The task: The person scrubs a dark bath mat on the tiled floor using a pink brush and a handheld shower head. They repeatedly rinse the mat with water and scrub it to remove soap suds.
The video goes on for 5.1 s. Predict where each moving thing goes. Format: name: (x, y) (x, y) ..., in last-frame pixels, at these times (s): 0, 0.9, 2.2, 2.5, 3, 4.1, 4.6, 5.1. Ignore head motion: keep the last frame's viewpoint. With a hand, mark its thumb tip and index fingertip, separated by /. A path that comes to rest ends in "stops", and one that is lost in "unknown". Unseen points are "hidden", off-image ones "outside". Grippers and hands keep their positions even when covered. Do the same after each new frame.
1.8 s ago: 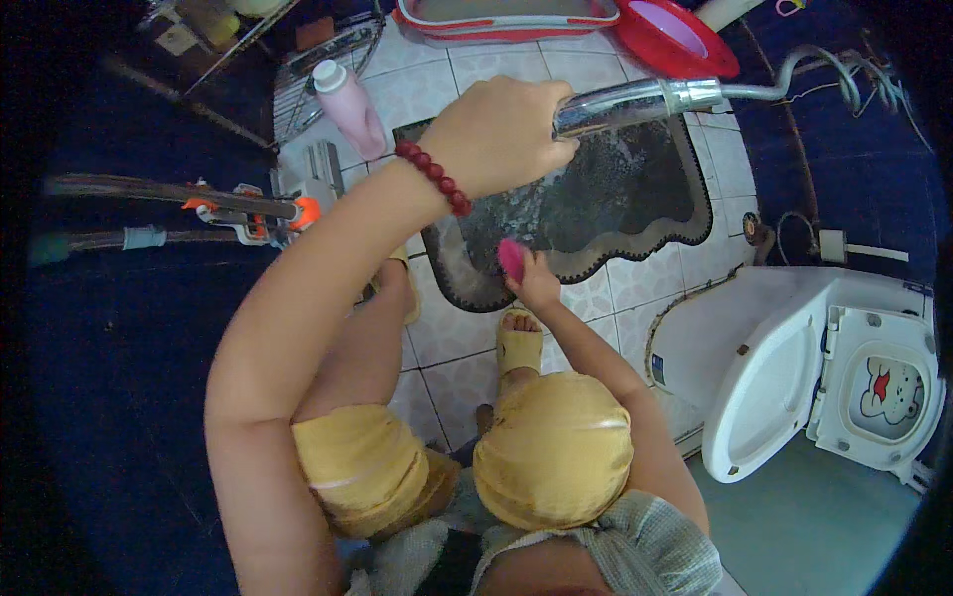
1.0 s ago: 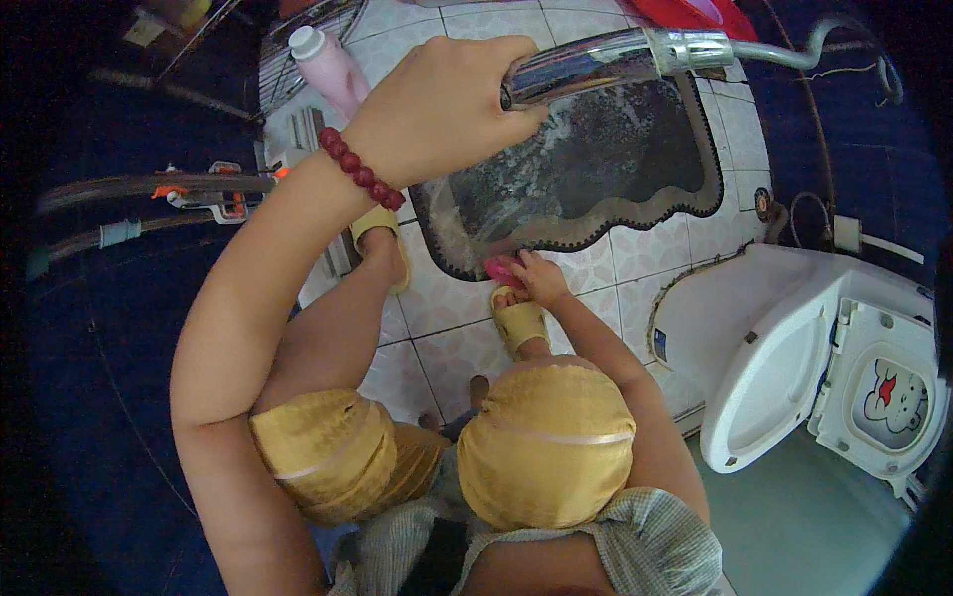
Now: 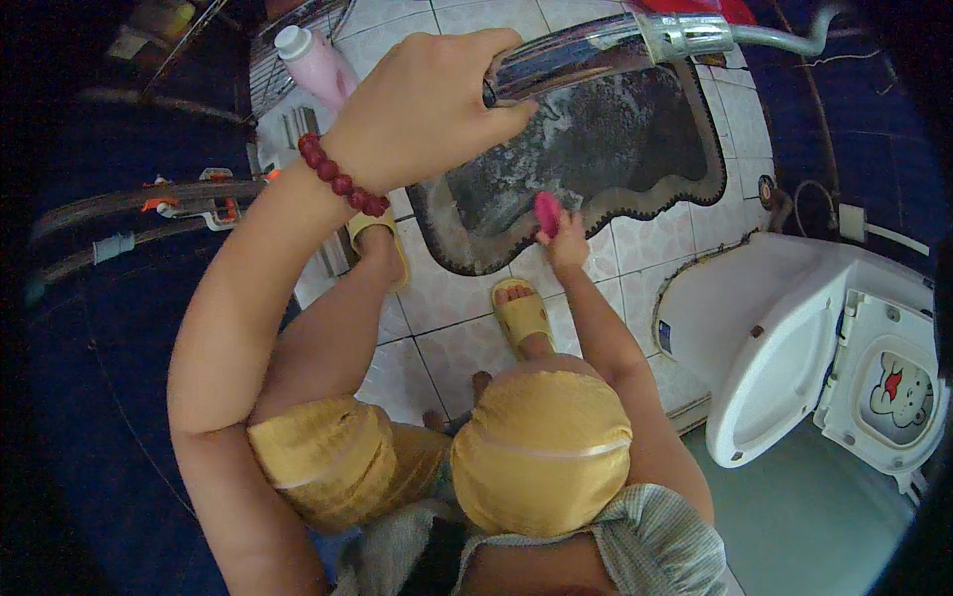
pink scrub brush: (546, 213) (525, 212) (445, 239) (435, 271) hidden (482, 230) (468, 264) (538, 203)
chrome handheld shower head: (593, 52) (607, 62) (591, 88) (579, 93) (582, 95) (609, 94) (586, 86) (587, 80)
left hand: (522, 110)/(505, 73) (535, 118)/(516, 75) (520, 138)/(510, 88) (514, 146)/(504, 82) (506, 156)/(495, 89) (541, 148)/(532, 87) (513, 142)/(509, 94) (520, 144)/(497, 109)
right hand: (535, 242)/(538, 224) (519, 241)/(522, 220) (467, 261)/(444, 234) (452, 257)/(431, 240) (472, 217)/(470, 188) (495, 236)/(491, 215) (493, 261)/(487, 245) (534, 221)/(547, 203)

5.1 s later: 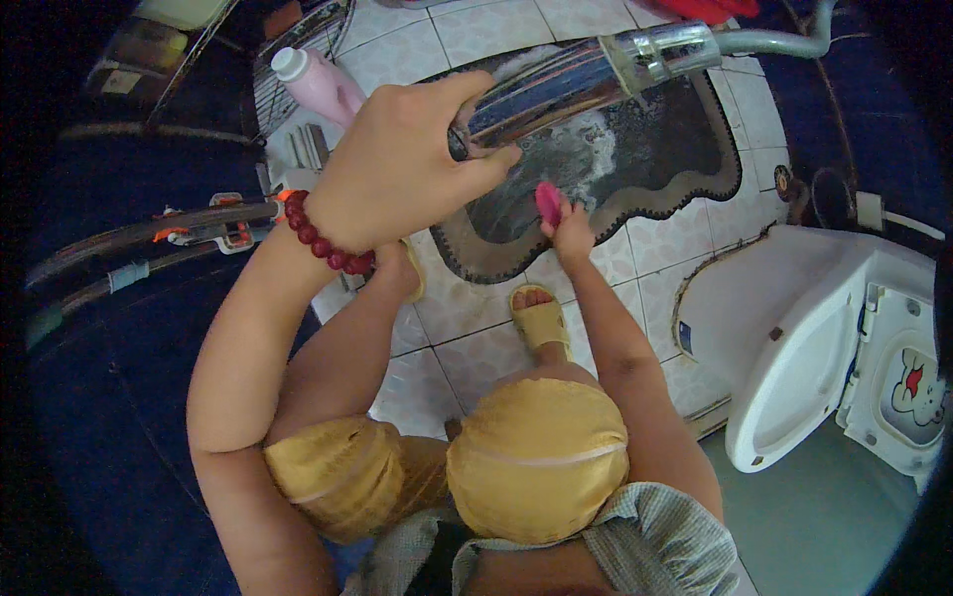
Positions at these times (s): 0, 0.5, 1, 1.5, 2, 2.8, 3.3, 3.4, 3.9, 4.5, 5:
pink scrub brush: (549, 204) (516, 270) (593, 218) (556, 258) (585, 240) (499, 207) (574, 173) (593, 169) (481, 183) hidden hidden
chrome handheld shower head: (573, 82) (583, 77) (574, 80) (566, 85) (574, 83) (544, 52) (642, 52) (643, 89) (608, 64) (471, 85) (454, 98)
left hand: (507, 157)/(483, 121) (520, 155)/(499, 111) (517, 159)/(498, 116) (514, 160)/(501, 120) (523, 157)/(512, 111) (488, 129)/(467, 95) (550, 133)/(525, 93) (545, 177)/(521, 133) (501, 189)/(479, 133) (416, 132)/(409, 99) (401, 143)/(397, 105)
right hand: (547, 223)/(559, 204) (539, 266)/(528, 244) (581, 237)/(591, 219) (569, 264)/(572, 245) (574, 255)/(588, 239) (517, 225)/(501, 195) (597, 204)/(588, 157) (615, 197)/(604, 145) (482, 213)/(495, 158) (477, 168)/(490, 138) (454, 182)/(457, 158)

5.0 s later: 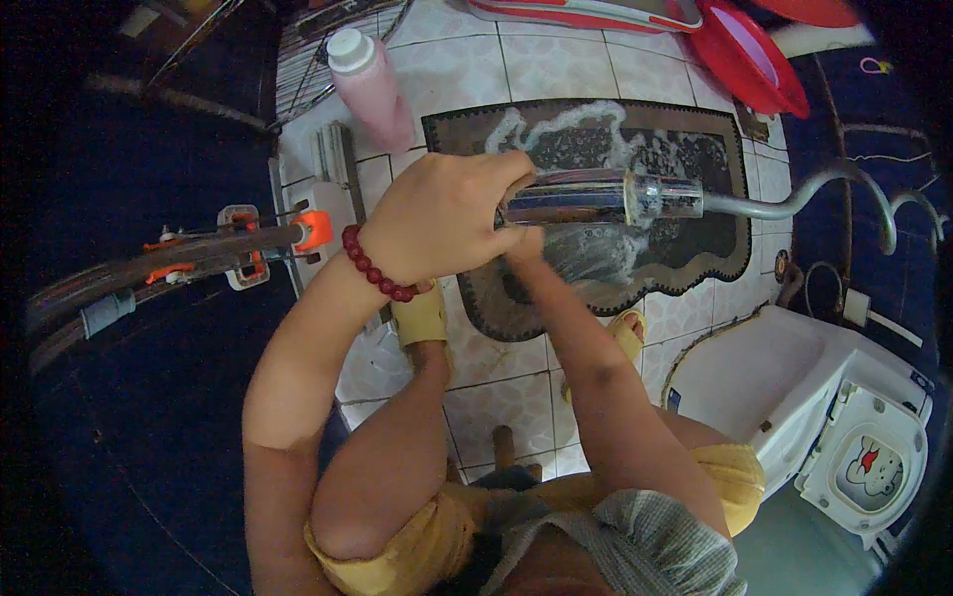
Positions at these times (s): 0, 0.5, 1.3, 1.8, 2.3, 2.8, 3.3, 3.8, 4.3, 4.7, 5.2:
pink scrub brush: hidden (485, 250) (463, 248) (529, 201) (472, 252) (478, 257) (484, 263) (489, 264) (504, 259) (525, 249) (468, 289)
chrome handheld shower head: (593, 198) (585, 179) (574, 163) (576, 169) (577, 176) (590, 184) (583, 188) (591, 193) (591, 194) (593, 192) (569, 180)
left hand: (514, 226)/(520, 178) (511, 210)/(515, 162) (504, 195)/(511, 148) (507, 200)/(513, 153) (506, 202)/(510, 159) (521, 209)/(522, 172) (515, 215)/(516, 178) (520, 225)/(527, 176) (516, 222)/(524, 175) (519, 222)/(525, 175) (502, 208)/(503, 169)
right hand: (489, 226)/(497, 201) (485, 246)/(484, 218) (460, 239)/(467, 214) (520, 196)/(540, 188) (477, 231)/(485, 220) (488, 236)/(502, 206) (479, 264)/(477, 238) (484, 264)/(486, 234) (498, 258)/(500, 224) (508, 263)/(519, 229) (476, 287)/(488, 268)

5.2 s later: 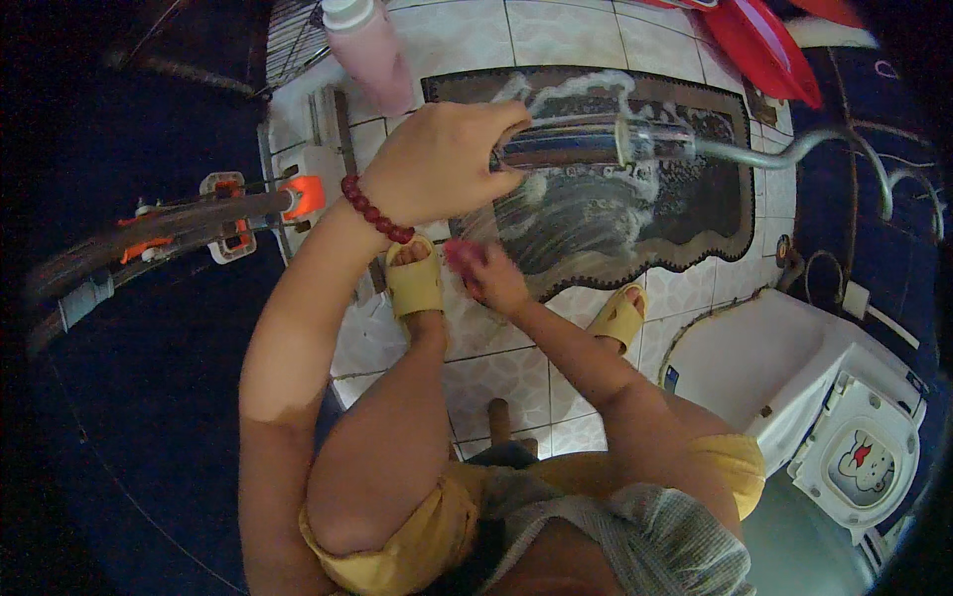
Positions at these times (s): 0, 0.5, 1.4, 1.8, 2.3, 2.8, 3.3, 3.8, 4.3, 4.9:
pink scrub brush: (465, 258) (475, 236) (486, 214) (492, 182) (547, 126) (449, 188) (535, 156) (485, 221) (538, 212) (489, 217)
chrome handheld shower head: (585, 143) (487, 74) (483, 78) (464, 59) (463, 60) (460, 70) (466, 74) (484, 77) stops
left hand: (511, 170)/(513, 128) (445, 107)/(444, 72) (453, 102)/(450, 74) (438, 86)/(432, 61) (437, 85)/(428, 57) (433, 92)/(426, 66) (441, 98)/(432, 73) (448, 102)/(442, 79) stops
right hand: (473, 256)/(485, 236) (488, 250)/(484, 221) (498, 222)/(509, 205) (501, 201)/(501, 166) (534, 139)/(561, 119) (458, 185)/(473, 173) (508, 181)/(522, 150) (500, 229)/(507, 201) (536, 222)/(552, 215) (506, 232)/(508, 198)

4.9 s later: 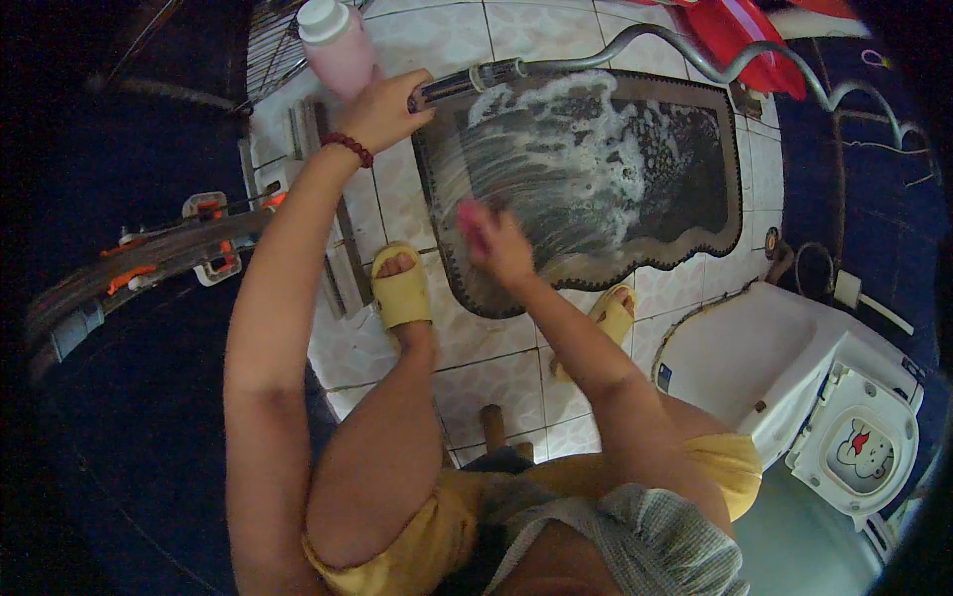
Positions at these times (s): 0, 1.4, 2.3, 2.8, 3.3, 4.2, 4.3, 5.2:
chrome handheld shower head: (462, 82) (597, 173) (601, 279) (635, 332) (603, 341) (658, 310) (644, 326) (684, 243)
left hand: (431, 111)/(425, 85) (466, 217)/(453, 159) (479, 327)/(504, 308) (481, 325)/(505, 308) (479, 329)/(498, 315) (475, 330)/(491, 321) stops
right hand: (492, 239)/(492, 204) (555, 199)/(608, 187) (579, 320)/(622, 277) (616, 355)/(646, 325) (588, 384)/(620, 335) (643, 324)/(674, 306) (635, 337)/(666, 317) (667, 260)/(694, 239)

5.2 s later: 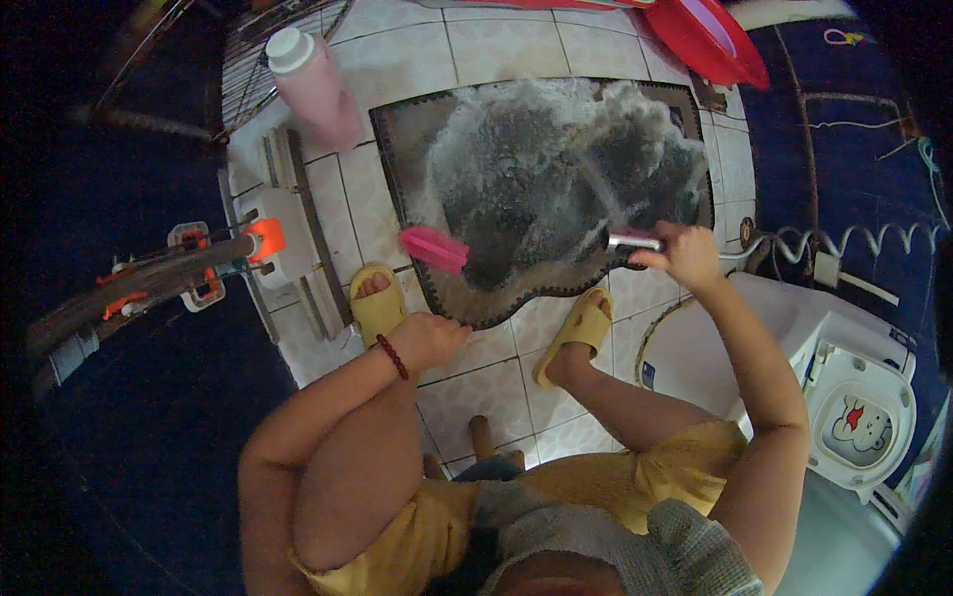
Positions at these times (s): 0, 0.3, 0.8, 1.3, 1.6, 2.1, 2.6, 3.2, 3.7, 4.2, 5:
pink scrub brush: (433, 249) (433, 249) (433, 249) (425, 256) (419, 229) (417, 181) (424, 162) (410, 272) (401, 202) (398, 177) (401, 196)
chrome handheld shower head: (652, 243) (599, 287) (537, 176) (466, 114) (456, 52) (443, 72) (439, 82) (446, 82) (452, 87) (477, 90) (458, 93)
left hand: (455, 343)/(465, 332) (473, 322)/(490, 274) (467, 201)/(459, 174) (420, 139)/(411, 108) (398, 93)/(394, 54) (398, 108)/(385, 81) (391, 117)/(380, 88) (396, 120)/(384, 93) (405, 124)/(394, 94) (428, 122)/(416, 94) (413, 130)/(402, 103)
right hand: (636, 261)/(663, 238) (586, 282)/(605, 261) (461, 253)/(443, 221) (445, 284)/(437, 241) (442, 232)/(424, 202) (426, 200)/(422, 160) (420, 196)/(418, 151) (424, 285)/(400, 252) (406, 224)/(395, 187) (395, 184)/(394, 147) (423, 207)/(406, 177)

